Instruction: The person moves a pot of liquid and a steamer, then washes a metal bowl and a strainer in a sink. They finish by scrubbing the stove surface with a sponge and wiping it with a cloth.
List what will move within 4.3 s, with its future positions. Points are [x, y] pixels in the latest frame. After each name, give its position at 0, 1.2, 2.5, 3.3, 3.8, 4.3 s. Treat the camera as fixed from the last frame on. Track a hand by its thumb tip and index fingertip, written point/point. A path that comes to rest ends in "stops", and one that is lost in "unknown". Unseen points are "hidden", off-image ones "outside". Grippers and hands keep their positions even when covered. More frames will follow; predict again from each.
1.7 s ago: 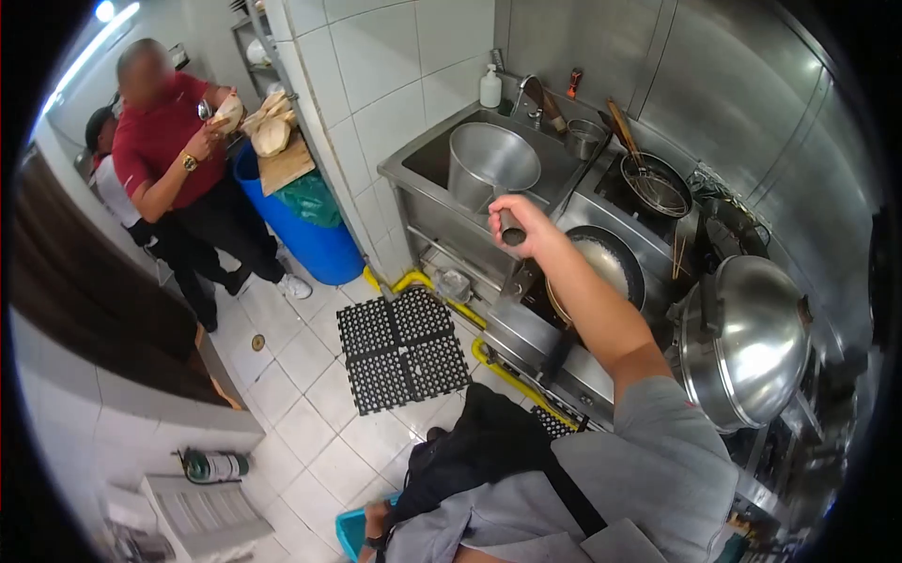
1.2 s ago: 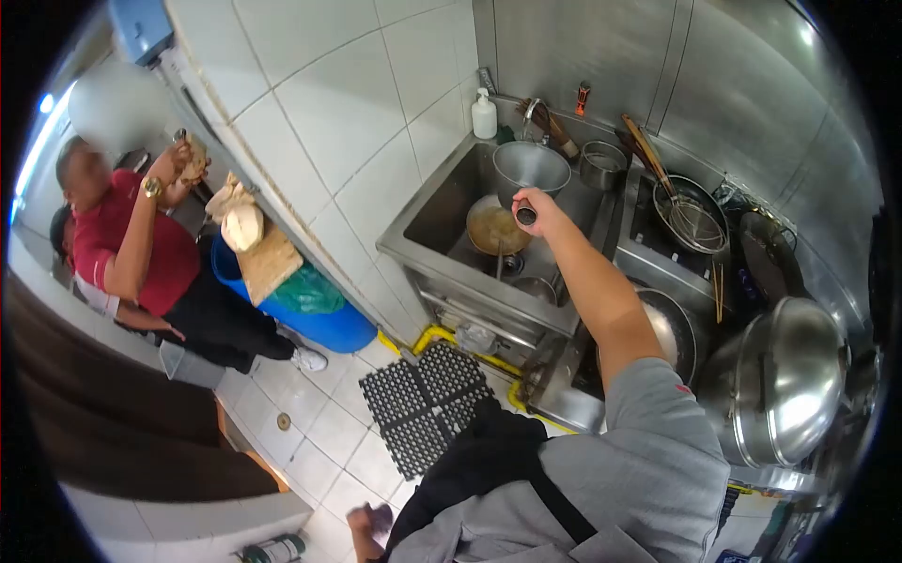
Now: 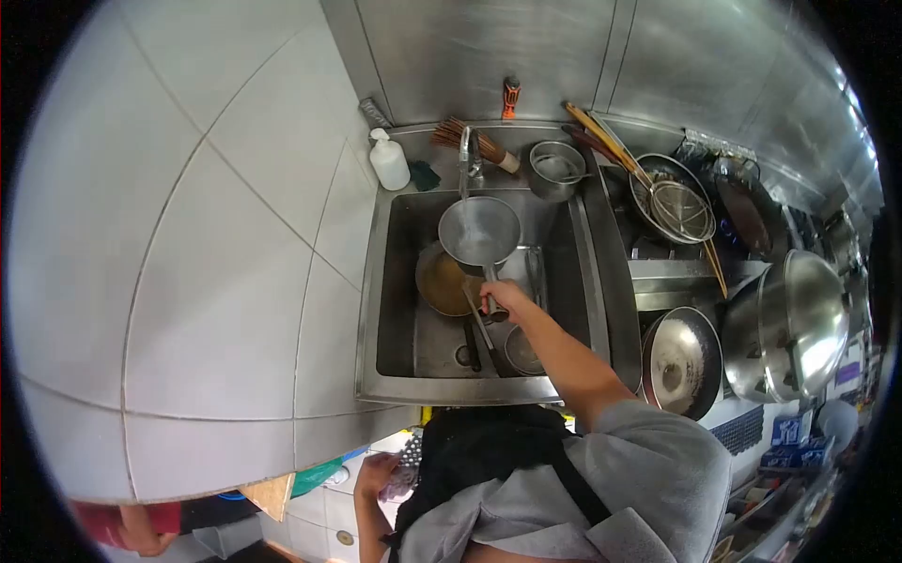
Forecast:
long-handled metal saucepan: [479, 232] [474, 247] [606, 547] [735, 539] [823, 451] [852, 391]
light purple cloth: [399, 483] [466, 206] [555, 490] [623, 482] [647, 477] [713, 483]
left hand: [398, 462]/[395, 462] [469, 187]/[469, 171] [562, 487]/[580, 482] [567, 496]/[561, 489] [655, 471]/[650, 467] [718, 474]/[712, 478]
right hand: [483, 292]/[482, 297] [487, 317]/[489, 320] outside outside [805, 473]/[804, 474] [841, 416]/[840, 419]

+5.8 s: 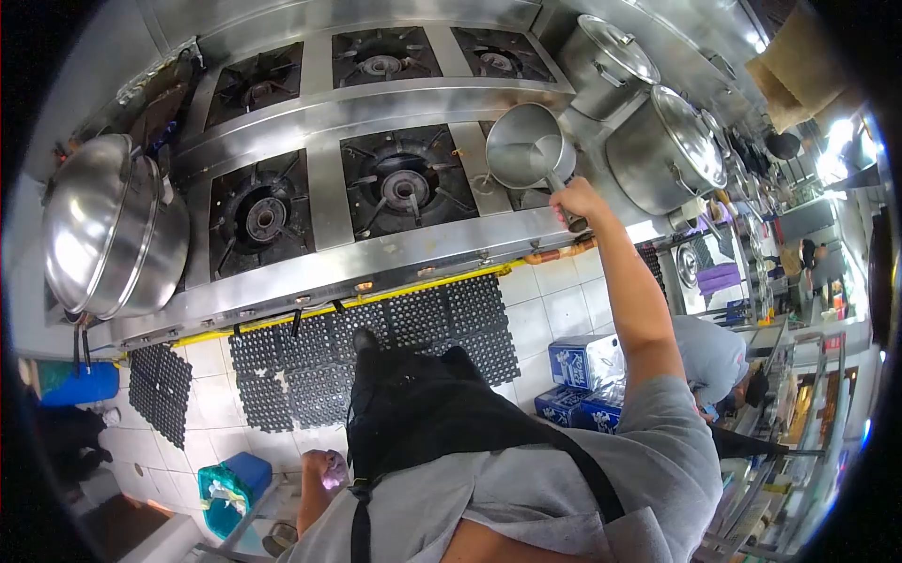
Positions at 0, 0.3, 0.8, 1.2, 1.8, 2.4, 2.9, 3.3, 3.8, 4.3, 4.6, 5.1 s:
long-handled metal saucepan: [528, 146] [516, 113] [510, 58] [537, 42] [592, 63] [584, 70] [570, 61] [551, 50] [566, 52] [626, 154] [635, 199] [626, 175]
light purple cloth: [334, 470] [330, 466] [326, 438] [379, 438] [372, 434] [374, 432] [378, 439] [373, 442] [359, 431] [345, 420] [337, 413] hidden
left hand: [333, 454]/[330, 455] [329, 448]/[328, 447] [320, 421]/[317, 425] [375, 420]/[379, 426] [368, 415]/[364, 419] [371, 415]/[371, 423] [375, 425]/[378, 432] [370, 421]/[373, 429] [365, 417]/[365, 425] [345, 401]/[346, 406] [342, 387]/[344, 391] [355, 386]/[357, 390]
right hand: [552, 201]/[558, 206] [536, 161]/[542, 167] [532, 102]/[538, 107] [563, 81]/[568, 87] [606, 95]/[611, 100] [604, 102]/[608, 105] [585, 91]/[588, 98] [572, 83]/[578, 88] [597, 84]/[594, 90] [663, 182]/[659, 185] [664, 211]/[663, 217] [654, 180]/[651, 185]

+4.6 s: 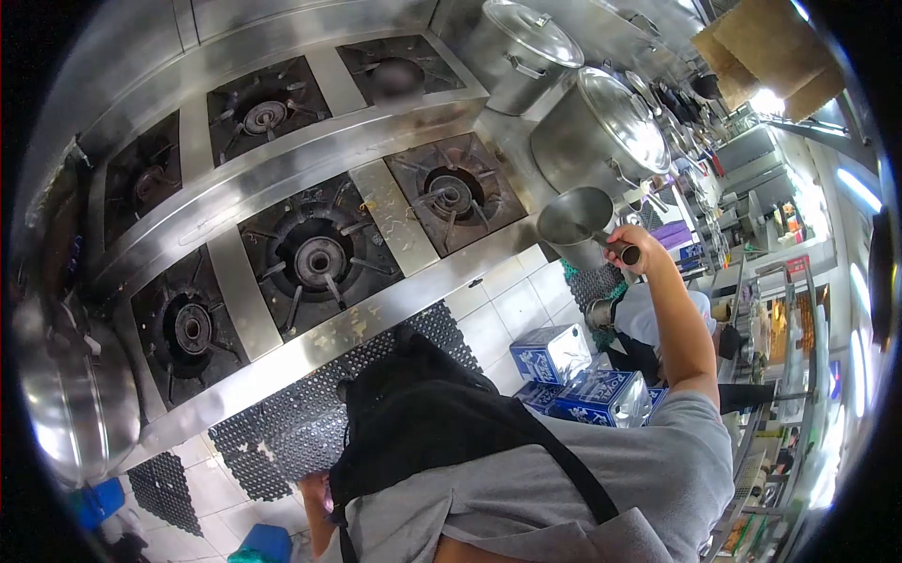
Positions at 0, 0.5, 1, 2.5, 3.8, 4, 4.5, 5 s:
long-handled metal saucepan: [576, 225] [562, 196] [585, 228] [578, 268] [515, 276] [466, 272] [389, 179] [357, 100]
light purple cloth: [328, 495] hidden hidden [327, 497] [344, 539] [330, 551] hidden hidden
left hand: [323, 470]/[326, 473] [334, 469]/[338, 472] [332, 468]/[335, 471] [323, 479]/[323, 482] [339, 527]/[338, 529] [323, 540]/[322, 541] [336, 547]/[341, 547] [343, 537]/[349, 539]
right hand: [612, 234]/[610, 241] [596, 196]/[592, 201] [622, 232]/[620, 240] [617, 293]/[614, 297] [561, 314]/[561, 313] [525, 308]/[524, 307] [419, 215]/[427, 221] [387, 135]/[395, 137]

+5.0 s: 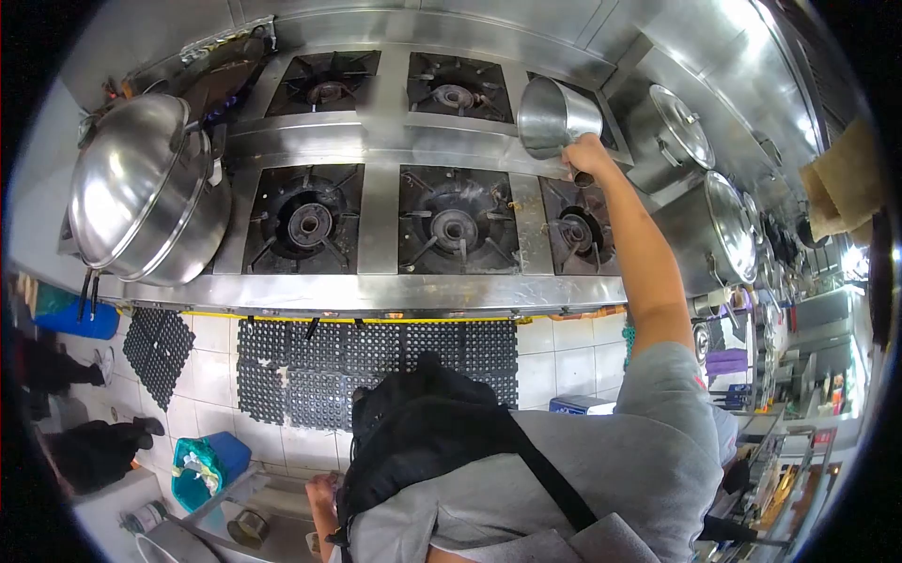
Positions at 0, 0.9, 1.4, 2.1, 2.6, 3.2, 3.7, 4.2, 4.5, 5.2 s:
long-handled metal saucepan: [555, 118] [547, 159] [598, 375] [547, 424] [544, 395] [535, 417] [504, 410] [335, 413] [251, 416] [143, 397]
light purple cloth: hidden hidden [288, 461] [338, 484] [378, 509] [377, 521] [364, 518] [311, 508] [274, 493] [226, 486]
left hand: [329, 474]/[332, 479] [329, 480]/[329, 480] [294, 444]/[293, 448] [345, 471]/[338, 472] [380, 492]/[382, 491] [379, 507]/[375, 501] [359, 505]/[360, 509] [302, 492]/[306, 493] [261, 479]/[266, 477] [211, 478]/[214, 475]
right hand: [567, 154]/[571, 159] [577, 215]/[575, 211] [558, 428]/[557, 428] [535, 435]/[534, 436] [541, 425]/[541, 427] [535, 437]/[537, 439] [509, 425]/[511, 429] [354, 433]/[362, 434] [274, 434]/[285, 437] [160, 401]/[163, 401]

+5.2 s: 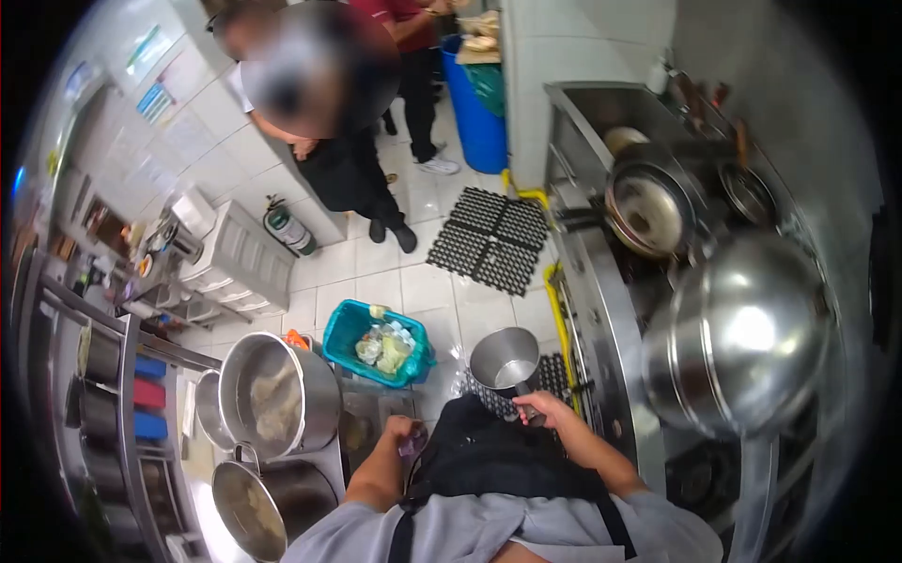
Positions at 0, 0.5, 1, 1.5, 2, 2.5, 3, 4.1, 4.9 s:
long-handled metal saucepan: [505, 362] [483, 131] [637, 48] [639, 49] [637, 60] [464, 221] [442, 322] outside hidden
light purple cloth: [413, 442] [405, 330] [434, 221] [461, 154] [527, 103] [554, 123] [547, 222] hidden [668, 500]
left hand: [415, 422]/[417, 421] [415, 312]/[417, 314] [440, 196]/[439, 198] [474, 130]/[473, 134] [547, 88]/[542, 92] [560, 97]/[558, 105] [530, 215]/[533, 216] [653, 553]/[658, 547] [651, 536]/[673, 533]
right hand: [514, 398]/[517, 404] [492, 194]/[489, 192] [632, 70]/[632, 72] [636, 65]/[635, 67] [572, 66]/[589, 79] [431, 176]/[434, 190] [423, 270]/[424, 273] outside unknown

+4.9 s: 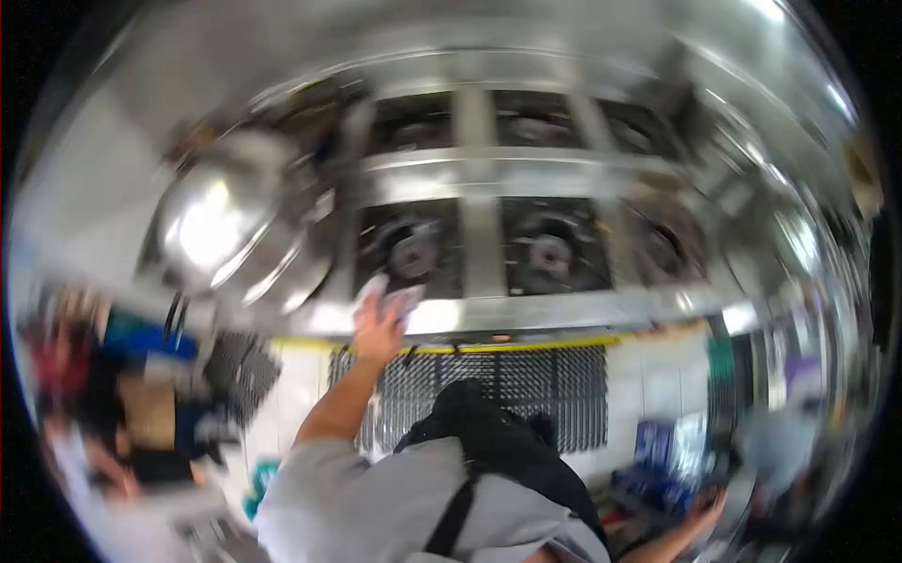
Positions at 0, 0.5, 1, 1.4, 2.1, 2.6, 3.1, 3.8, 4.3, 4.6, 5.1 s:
left hand: [399, 327]/[398, 301] [392, 459]/[359, 448] [397, 445]/[376, 437] [356, 441]/[344, 438] [212, 424]/[212, 405] [119, 397]/[119, 381] [191, 394]/[193, 389] [144, 359]/[148, 358] [122, 305]/[125, 304] [122, 262]/[125, 260] [137, 211]/[138, 208]
right hand: [721, 489]/[717, 480] [720, 406]/[714, 400] [664, 418]/[660, 413] [584, 422]/[587, 415] [405, 382]/[411, 383] [412, 333]/[419, 334] [287, 370]/[292, 373] [273, 377]/[279, 378] [208, 362]/[213, 362] [138, 272]/[141, 270] [146, 206]/[148, 204]

